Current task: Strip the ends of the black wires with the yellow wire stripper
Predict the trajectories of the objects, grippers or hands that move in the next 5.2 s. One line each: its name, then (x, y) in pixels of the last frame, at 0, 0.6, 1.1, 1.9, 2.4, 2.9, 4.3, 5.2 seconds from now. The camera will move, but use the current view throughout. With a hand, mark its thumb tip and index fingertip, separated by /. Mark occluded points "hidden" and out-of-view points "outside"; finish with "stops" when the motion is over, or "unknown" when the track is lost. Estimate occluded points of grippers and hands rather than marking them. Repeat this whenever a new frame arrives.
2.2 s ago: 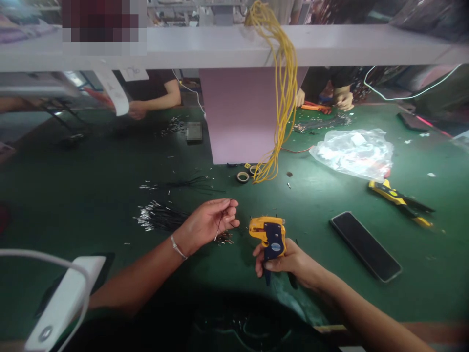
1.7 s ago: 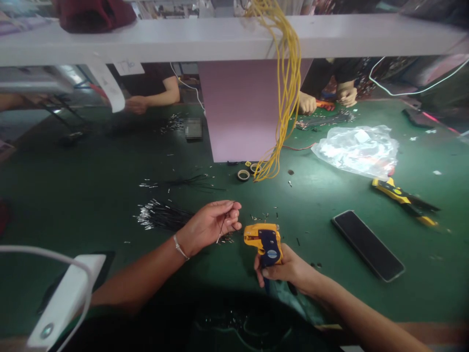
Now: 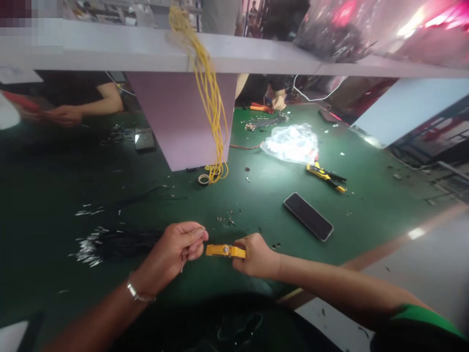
orange-yellow and navy wire stripper: (232, 251) (231, 254) (238, 229) (258, 220) (247, 229) (235, 234) (227, 240) (226, 239)
short black wire: (192, 241) (190, 233) (193, 229) (185, 224) (182, 226) (183, 223) (185, 217) (189, 219)
left hand: (207, 229)/(204, 242) (205, 221)/(200, 231) (205, 218)/(204, 226) (193, 212)/(196, 217) (190, 212)/(193, 216) (189, 211)/(193, 214) (195, 227)/(197, 211) (196, 232)/(201, 214)
right hand: (237, 259)/(240, 261) (238, 260)/(240, 262) (240, 251)/(246, 258) (253, 240)/(253, 232) (243, 254)/(242, 247) (231, 262)/(230, 253) (225, 268)/(222, 260) (224, 268)/(220, 261)

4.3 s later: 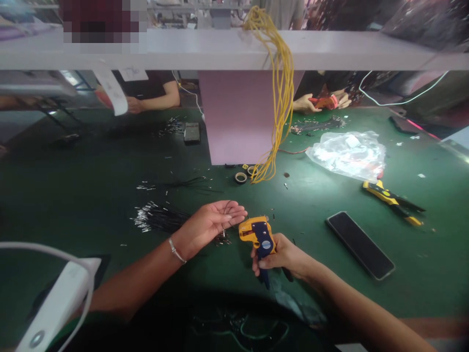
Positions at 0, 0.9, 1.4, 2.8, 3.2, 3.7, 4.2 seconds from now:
right hand: (259, 268)/(255, 259) (258, 268)/(252, 259) (255, 264)/(251, 257) (248, 261)/(253, 255) stops

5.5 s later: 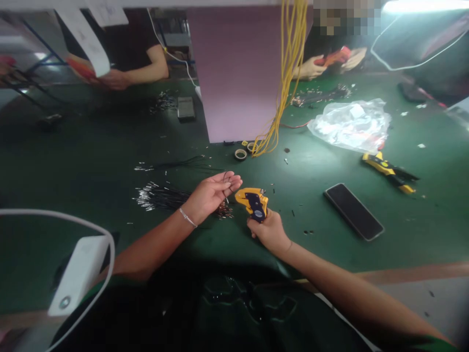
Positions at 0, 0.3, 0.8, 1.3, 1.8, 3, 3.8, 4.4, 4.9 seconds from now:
orange-yellow and navy wire stripper: (256, 206) (264, 206) (280, 210) (279, 210) (282, 208) (290, 207) (290, 210) (288, 208) (277, 213)
short black wire: (224, 179) (226, 177) (233, 184) (235, 182) (231, 179) (241, 188) (228, 182) stops
left hand: (232, 183)/(234, 174) (231, 177)/(234, 173) (239, 181)/(242, 184) (246, 198)/(247, 185) (242, 191)/(240, 180) (246, 198)/(251, 195) (245, 194)/(229, 200) (243, 199)/(230, 197) (240, 204)/(229, 199)
right hand: (251, 220)/(256, 223) (253, 222)/(257, 223) (261, 228)/(264, 225) (260, 230)/(262, 228) (265, 228)/(264, 226) (278, 225)/(271, 215) (274, 228)/(267, 217) (272, 229)/(265, 214) (267, 241)/(257, 224)

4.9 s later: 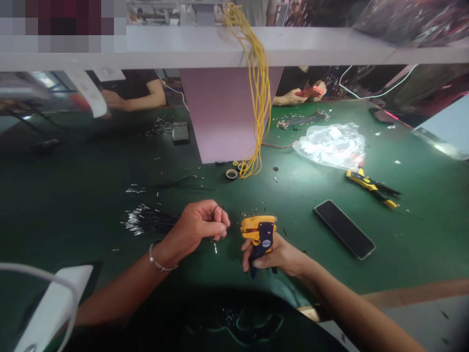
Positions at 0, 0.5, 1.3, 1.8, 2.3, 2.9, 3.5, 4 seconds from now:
short black wire: (216, 209) (218, 211) (220, 212) (220, 213) (216, 207) (218, 208) (214, 232) (216, 235)
left hand: (226, 229)/(216, 224) (228, 229)/(218, 224) (228, 231)/(220, 227) (229, 230)/(221, 227) (230, 218)/(221, 220) (223, 205)/(222, 222) (228, 218)/(222, 236) (230, 219)/(225, 234)
right hand: (255, 268)/(245, 248) (252, 271)/(242, 254) (245, 265)/(251, 265) (241, 259)/(251, 259) (250, 244)/(260, 256) (253, 243)/(256, 249) (254, 241)/(248, 237) (256, 240)/(252, 239)

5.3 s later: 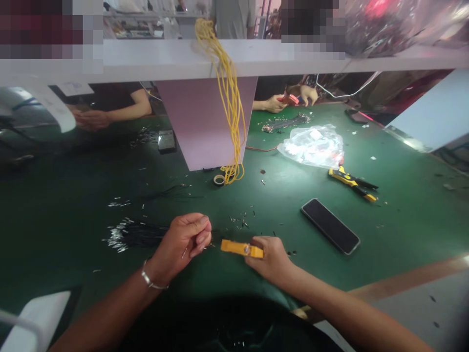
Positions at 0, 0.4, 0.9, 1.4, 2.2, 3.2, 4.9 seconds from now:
orange-yellow and navy wire stripper: (248, 251) (255, 259) (250, 242) (238, 243) (267, 223) (279, 221) (274, 230)
yellow and black wire stripper: (352, 182) (352, 182) (352, 182) (352, 182) (352, 182) (352, 182) (364, 173)
short black wire: (196, 235) (206, 240) hidden hidden (209, 234) (200, 230) (190, 229)
left hand: (212, 217)/(204, 234) (219, 225)/(213, 239) (226, 247)/(223, 263) (238, 267)/(229, 288) (217, 225)/(219, 238) (213, 211)/(213, 224) (205, 209)/(204, 222)
right hand: (250, 255)/(251, 258) (253, 257)/(257, 266) (247, 250)/(250, 254) (243, 250)/(241, 252) (255, 241)/(261, 246) (274, 230)/(283, 234) (353, 197)/(345, 197)

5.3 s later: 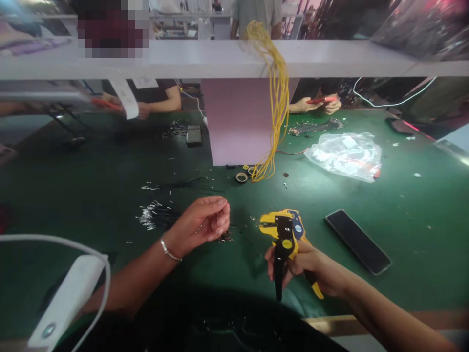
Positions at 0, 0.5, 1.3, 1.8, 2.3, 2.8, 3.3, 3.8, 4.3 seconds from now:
yellow and black wire stripper: (285, 242) (266, 245) (266, 247) (269, 247) (266, 248) (266, 248) (268, 250) (283, 233) (286, 229)
short black wire: (210, 218) (214, 221) (215, 220) (215, 221) (215, 223) (216, 223) (222, 224) (212, 217) (214, 218)
left hand: (228, 203)/(225, 214) (232, 206)/(231, 217) (233, 207)/(230, 219) (235, 209)/(231, 222) (236, 210)/(231, 222) (237, 211)/(232, 224) (239, 216)/(232, 226) (228, 205)/(226, 215) (232, 206)/(229, 217)
right hand: (296, 276)/(270, 262) (281, 278)/(252, 265) (275, 276)/(250, 270) (275, 275)/(255, 269) (264, 276)/(256, 276) (251, 273)/(257, 272) (256, 267)/(260, 271) (265, 247)/(266, 249) (274, 247)/(271, 242)

